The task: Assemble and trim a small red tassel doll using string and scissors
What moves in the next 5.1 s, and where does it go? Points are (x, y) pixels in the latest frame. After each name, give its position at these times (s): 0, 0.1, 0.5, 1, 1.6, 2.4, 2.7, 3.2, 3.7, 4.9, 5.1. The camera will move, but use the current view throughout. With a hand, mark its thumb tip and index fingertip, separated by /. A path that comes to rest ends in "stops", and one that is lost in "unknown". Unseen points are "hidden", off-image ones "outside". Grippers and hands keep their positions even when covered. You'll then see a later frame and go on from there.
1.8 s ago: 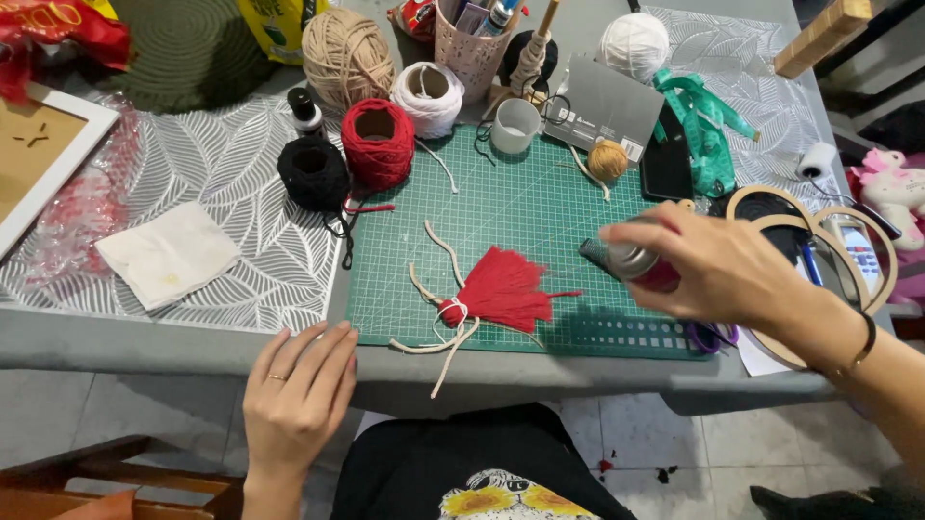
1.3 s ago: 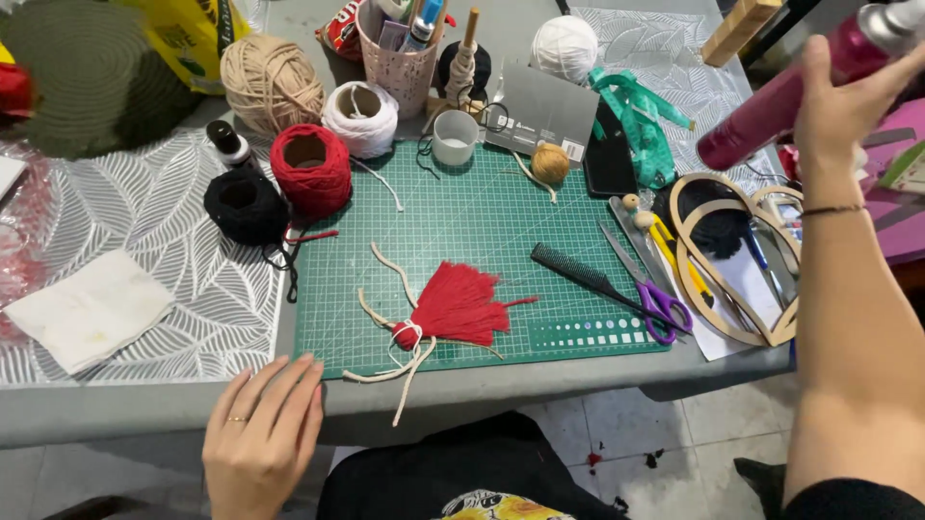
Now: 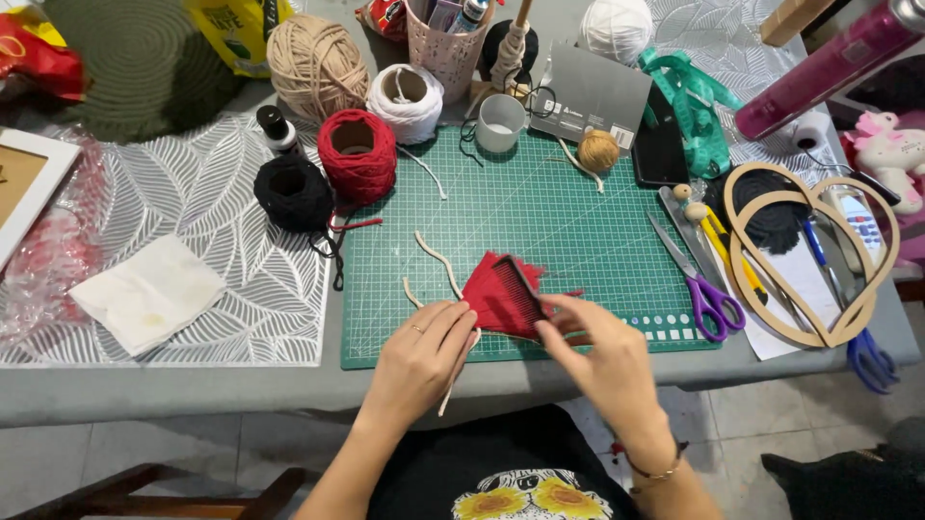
black tail comb: (541, 312) (513, 327) (511, 324) (552, 314) (648, 276) stops
left hand: (477, 333)/(477, 315) (478, 331)/(474, 317) (466, 332)/(473, 316) (460, 331)/(474, 316) (475, 343)/(476, 311) (465, 344)/(473, 317) (470, 345)/(472, 314) (469, 343)/(473, 319) (472, 343)/(473, 317) (489, 364)/(492, 304) (485, 361)/(491, 308)
right hand: (538, 327)/(540, 299) (506, 336)/(504, 308) (506, 330)/(501, 304) (547, 313)/(545, 288) (546, 311)/(540, 255) (461, 324)/(480, 247) (537, 272)/(563, 208) (481, 347)/(485, 263) (466, 368)/(458, 277) (494, 386)/(520, 291) (509, 389)/(543, 302)

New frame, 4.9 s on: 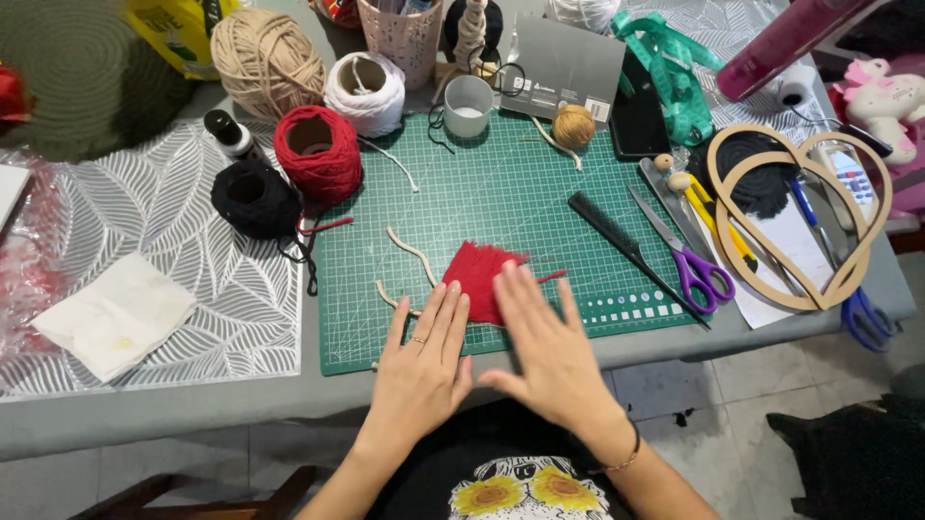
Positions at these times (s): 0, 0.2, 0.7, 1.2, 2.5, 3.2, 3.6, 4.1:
red tassel doll: (477, 285) (478, 286) (479, 287) (466, 296) stops
black tail comb: (632, 253) (632, 253) (632, 244) (526, 250) (542, 316) (537, 318) (588, 208) (592, 208)
left hand: (471, 357)/(468, 296) (467, 354)/(468, 300) (452, 342)/(458, 308) (431, 276)/(432, 268) (444, 268)/(451, 258) (454, 291)/(468, 247) (490, 370)/(471, 285) (497, 393)/(476, 291)
right hand: (475, 380)/(496, 279) (493, 380)/(522, 288) (645, 248)/(640, 238) (536, 244)/(518, 244) (549, 310)/(530, 318) (537, 317)/(525, 317) (596, 210)/(582, 199) (598, 211)/(586, 204)

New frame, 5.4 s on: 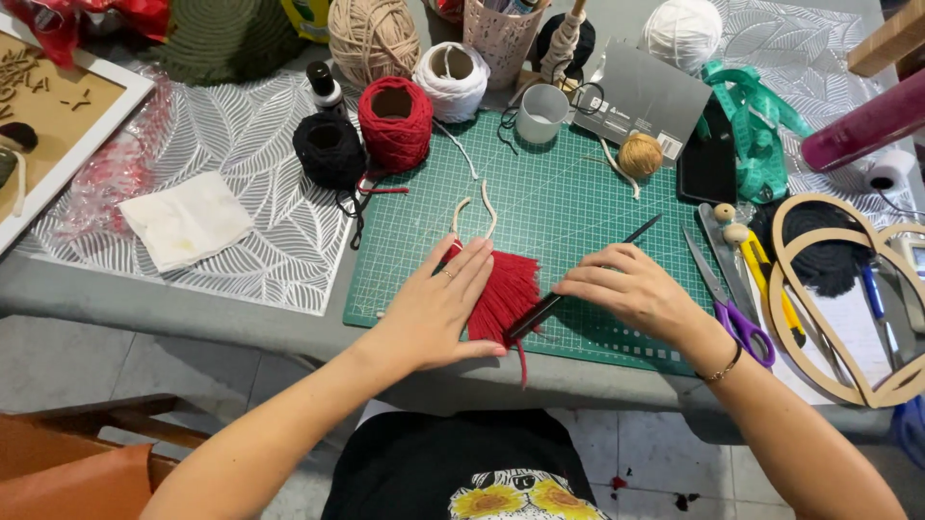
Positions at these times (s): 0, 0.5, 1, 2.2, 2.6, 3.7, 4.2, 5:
red tassel doll: (499, 290) (496, 290) (493, 280) (459, 275) (461, 276) (467, 272) stops
black tail comb: (567, 292) (602, 286) (657, 260) (523, 262) (526, 284) (515, 284) (517, 306) (512, 301)
left hand: (505, 358)/(496, 263) (520, 398)/(538, 295) (565, 397)/(570, 306) (502, 238)/(535, 205) (498, 242)/(532, 220) (490, 238)/(523, 221) stops
right hand: (582, 292)/(560, 286) (620, 284)/(593, 279) (676, 258)/(653, 252) (533, 266)/(514, 257) (532, 286)/(513, 279) (517, 288)/(503, 278) (520, 307)/(500, 300) (517, 304)/(496, 297)

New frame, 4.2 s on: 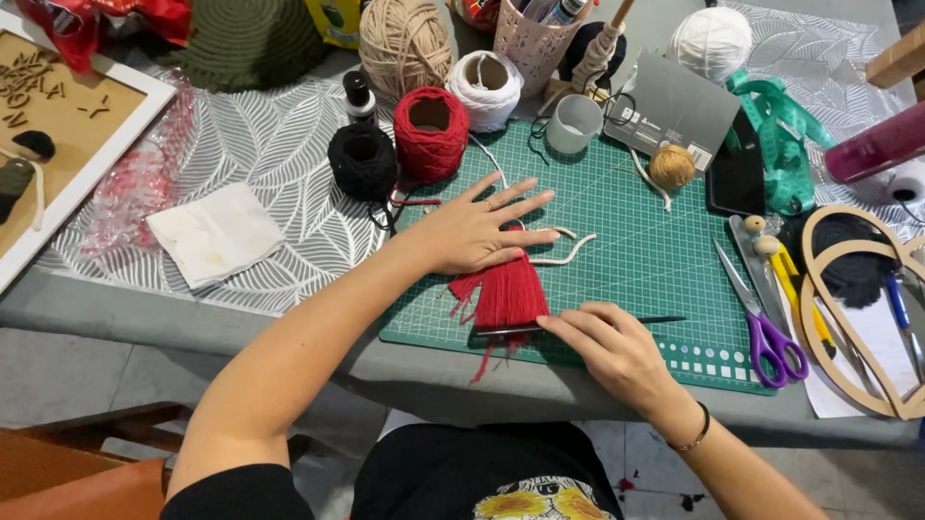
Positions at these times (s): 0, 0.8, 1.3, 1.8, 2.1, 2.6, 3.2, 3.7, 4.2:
red tassel doll: (506, 287) (506, 285) (507, 282) (499, 292) (496, 296) (506, 306) (523, 291) (523, 291) (525, 300)
black tail comb: (564, 326) (560, 322) (676, 265) (671, 277) stops
left hand: (524, 255)/(558, 238) (524, 254)/(558, 238) (472, 257)/(503, 220) (471, 270)/(498, 229) (468, 261)/(496, 229) (486, 265)/(508, 246) (484, 255)/(511, 246) (494, 394)/(512, 299) (542, 398)/(507, 307)
right hand: (564, 327)/(543, 320) (562, 324)/(540, 317) (685, 268)/(676, 254) (512, 260)/(493, 260) (506, 259)/(492, 260) (504, 281)/(494, 283) (539, 343)/(509, 341) (529, 380)/(508, 315) (548, 354)/(544, 291)

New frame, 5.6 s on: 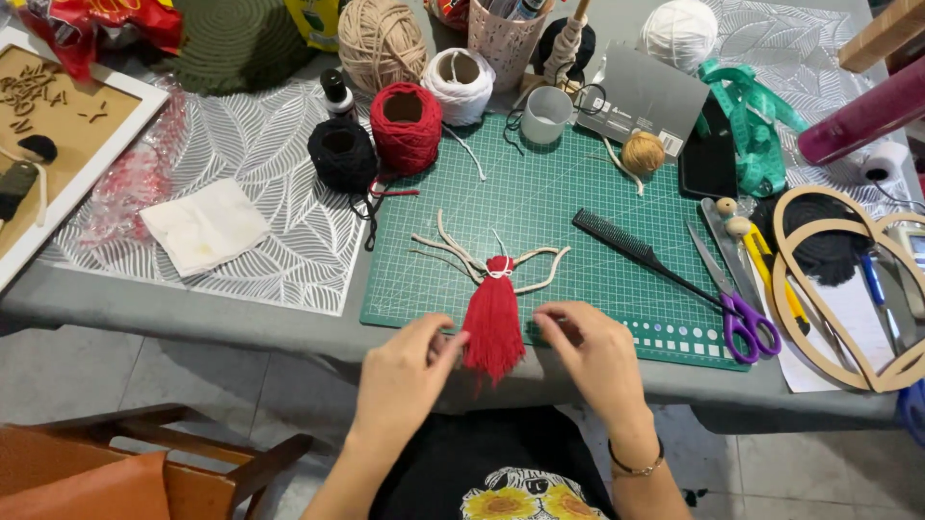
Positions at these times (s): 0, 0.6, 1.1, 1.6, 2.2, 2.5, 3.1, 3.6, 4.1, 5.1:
red tassel doll: (494, 315) (494, 312) (485, 312) (494, 311) (490, 313) (491, 318) (496, 317) (511, 293) (491, 239) (516, 311)
left hand: (466, 343)/(452, 331) (490, 418)/(487, 334) (466, 304)/(510, 273) (477, 310)/(513, 283) (479, 301)/(509, 262) (464, 280)/(512, 280) (480, 276)/(497, 266) (479, 256)/(492, 238) (445, 227)/(459, 215) (494, 341)/(481, 302)
right hand: (539, 323)/(537, 315) (491, 396)/(496, 322) (487, 394)/(456, 329) (515, 432)/(464, 381) (507, 413)/(473, 380) (586, 316)/(576, 309) (553, 311)/(549, 301) (509, 311)/(507, 287) (508, 261)/(504, 240) (466, 395)/(485, 303)

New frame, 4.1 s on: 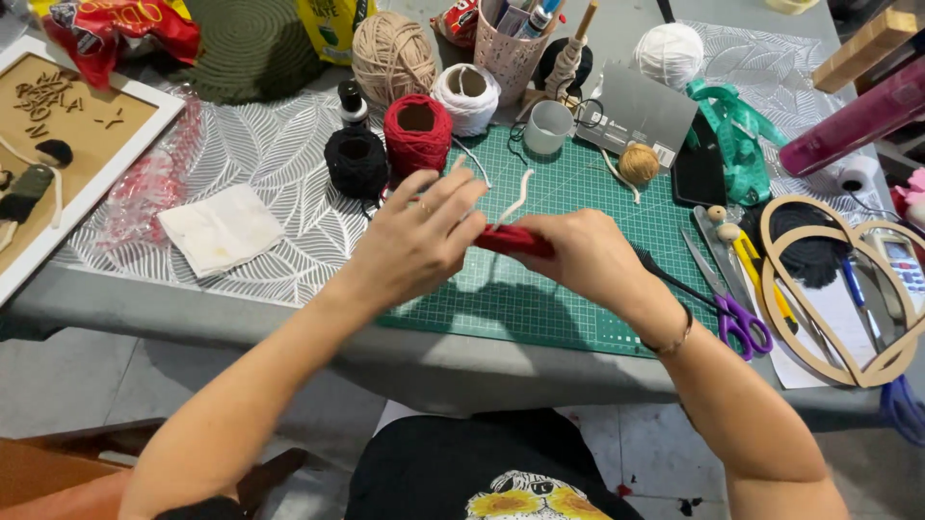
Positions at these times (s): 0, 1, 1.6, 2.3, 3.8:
red tassel doll: (506, 240) (529, 309) (521, 310) (529, 307) (525, 330)
purple-handled scissors: (724, 300) (724, 300) (724, 300) (724, 300) (818, 378)
left hand: (466, 227)/(479, 216) (506, 339)/(495, 302) (516, 337)/(505, 307) (527, 364)/(510, 316) (518, 363)/(485, 360)
right hand: (521, 261)/(517, 241) (483, 390)/(499, 302) (514, 353)/(531, 274) (787, 309)/(797, 297) (774, 396)/(783, 369)

